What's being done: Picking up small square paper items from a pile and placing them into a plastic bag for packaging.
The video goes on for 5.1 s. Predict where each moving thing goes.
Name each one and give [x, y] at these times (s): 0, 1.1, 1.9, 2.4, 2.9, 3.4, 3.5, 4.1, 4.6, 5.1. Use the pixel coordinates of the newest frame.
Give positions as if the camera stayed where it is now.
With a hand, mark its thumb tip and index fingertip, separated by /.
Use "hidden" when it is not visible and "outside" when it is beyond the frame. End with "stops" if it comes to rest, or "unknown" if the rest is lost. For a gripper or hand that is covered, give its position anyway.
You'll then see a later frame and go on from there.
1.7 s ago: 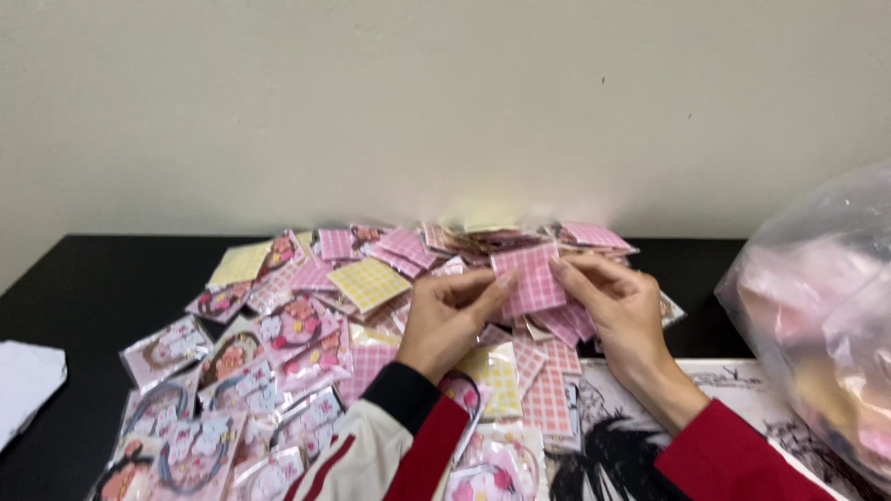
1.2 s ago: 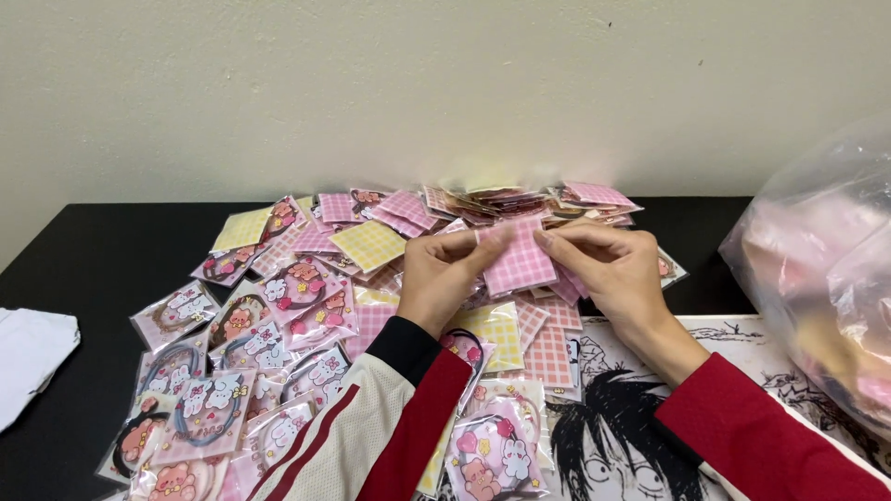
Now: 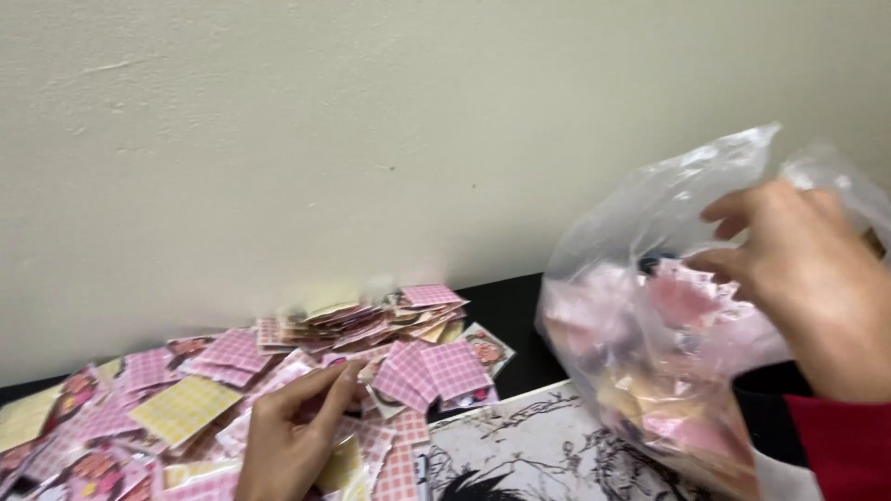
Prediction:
pink plaid square packet: [455, 369] [428, 364] [340, 360] [345, 379] [352, 381] [348, 391] [350, 393] [356, 385] [373, 378] [376, 378]
left hand: [357, 378]/[367, 362] [337, 364]/[357, 391] [352, 380]/[346, 348] [346, 390]/[340, 422] [360, 374]/[354, 424] [363, 372]/[367, 405] [364, 373]/[368, 404] [361, 375]/[373, 403] [364, 385]/[372, 407] [366, 387]/[375, 411]
right hand: [683, 265]/[703, 219] [448, 378]/[450, 373] [383, 373]/[365, 345] [362, 393]/[352, 356] [380, 376]/[375, 358] [362, 388]/[362, 365] [363, 385]/[364, 368] [378, 375]/[378, 366] [393, 354]/[388, 349] [399, 348]/[391, 340]

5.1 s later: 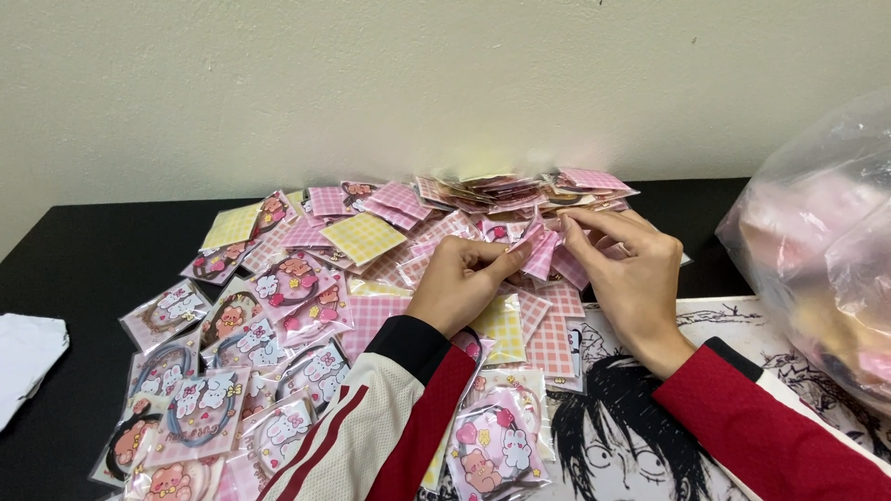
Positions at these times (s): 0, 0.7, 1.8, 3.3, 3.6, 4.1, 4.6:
pink plaid square packet: [537, 248] [525, 248] [534, 238] [501, 233] [503, 235] [506, 228] [517, 232]
left hand: [522, 256]/[526, 281] [518, 248]/[524, 273] [521, 241]/[530, 259] [495, 250]/[489, 233] [504, 256]/[488, 239] [502, 228]/[504, 212] [501, 223]/[502, 210]
right hand: [566, 222]/[561, 212] [547, 235]/[539, 217] [592, 211]/[592, 206] outside outside [572, 197]/[552, 223] [569, 203]/[553, 223]

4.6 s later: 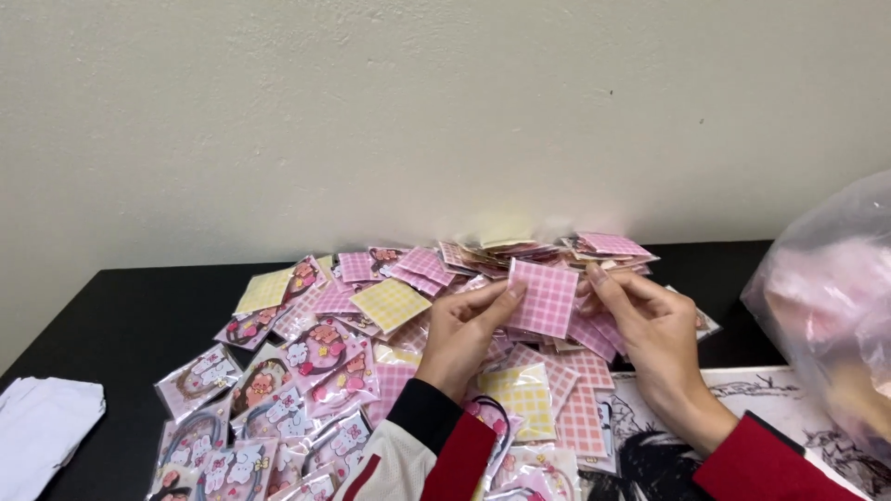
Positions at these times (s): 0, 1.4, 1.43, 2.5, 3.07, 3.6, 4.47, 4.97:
pink plaid square packet: [542, 298] [550, 305] [551, 305] [547, 310] [546, 301] [532, 318] [837, 239] outside
left hand: [526, 290]/[526, 276] [543, 309]/[543, 287] [542, 310]/[543, 288] [535, 305]/[538, 298] [532, 301]/[536, 289] [541, 306]/[542, 303] [513, 285]/[524, 274] [527, 303]/[531, 297]
right hand: [591, 271]/[576, 289] [582, 282]/[577, 282] [583, 282]/[577, 282] [581, 296]/[574, 285] [586, 292]/[572, 280] [572, 315]/[558, 303] [861, 220]/[857, 214] outside

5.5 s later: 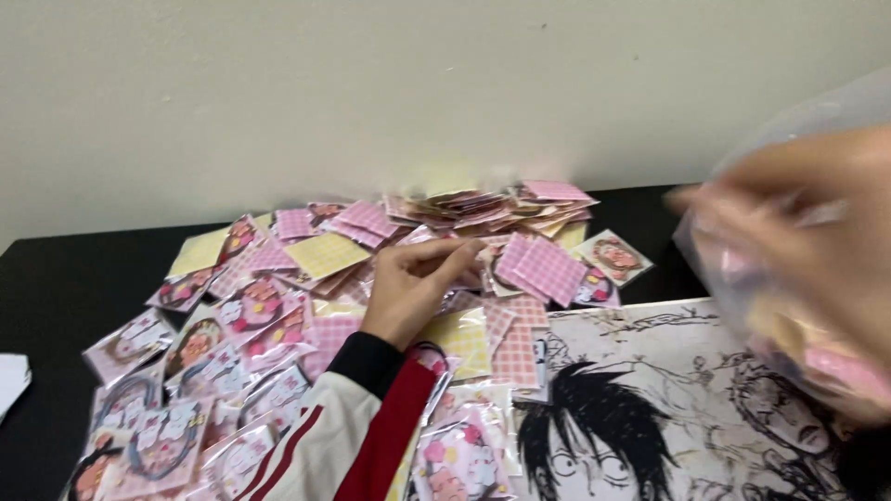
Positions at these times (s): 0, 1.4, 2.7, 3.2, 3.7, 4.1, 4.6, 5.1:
pink plaid square packet: [546, 269] [500, 251] [478, 274] [485, 269] [492, 278] [495, 270] [495, 262] [496, 260]
left hand: [478, 249]/[485, 250] [471, 248]/[476, 243] [504, 278]/[498, 256] [494, 276]/[488, 246] [495, 284]/[488, 257] [492, 281]/[484, 252] [486, 268]/[472, 229] [486, 271]/[468, 227]
right hand: [693, 272]/[689, 201] [515, 259]/[521, 240] [496, 274]/[493, 250] [502, 266]/[502, 249] [507, 266]/[509, 254] [541, 234]/[529, 226] [544, 224]/[523, 222] [555, 203]/[517, 217]

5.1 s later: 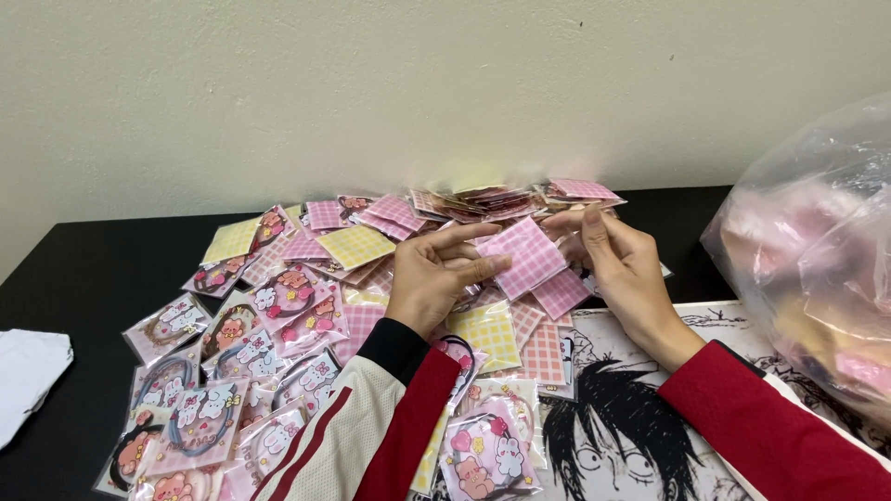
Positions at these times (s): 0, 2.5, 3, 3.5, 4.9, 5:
pink plaid square packet: [522, 257] [496, 233] [501, 233] [506, 233] [522, 240] [519, 241]
left hand: [512, 268]/[495, 224] [485, 242]/[480, 227] unknown
right hand: [585, 203]/[545, 216] outside outside outside [559, 223]/[547, 211] [552, 226]/[543, 214]

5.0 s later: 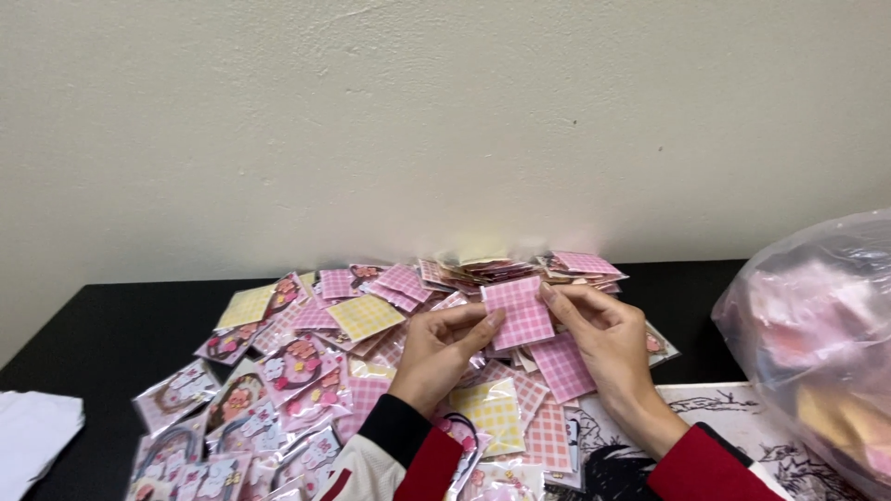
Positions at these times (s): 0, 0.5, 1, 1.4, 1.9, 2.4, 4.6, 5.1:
pink plaid square packet: [517, 312] [520, 314] [519, 318] [515, 322] [517, 320] [508, 327] outside hidden
right hand: [548, 299]/[539, 287] [541, 296]/[538, 290] [540, 300]/[538, 292] [535, 302]/[535, 295] [551, 292]/[545, 284] [530, 306]/[525, 299] outside outside

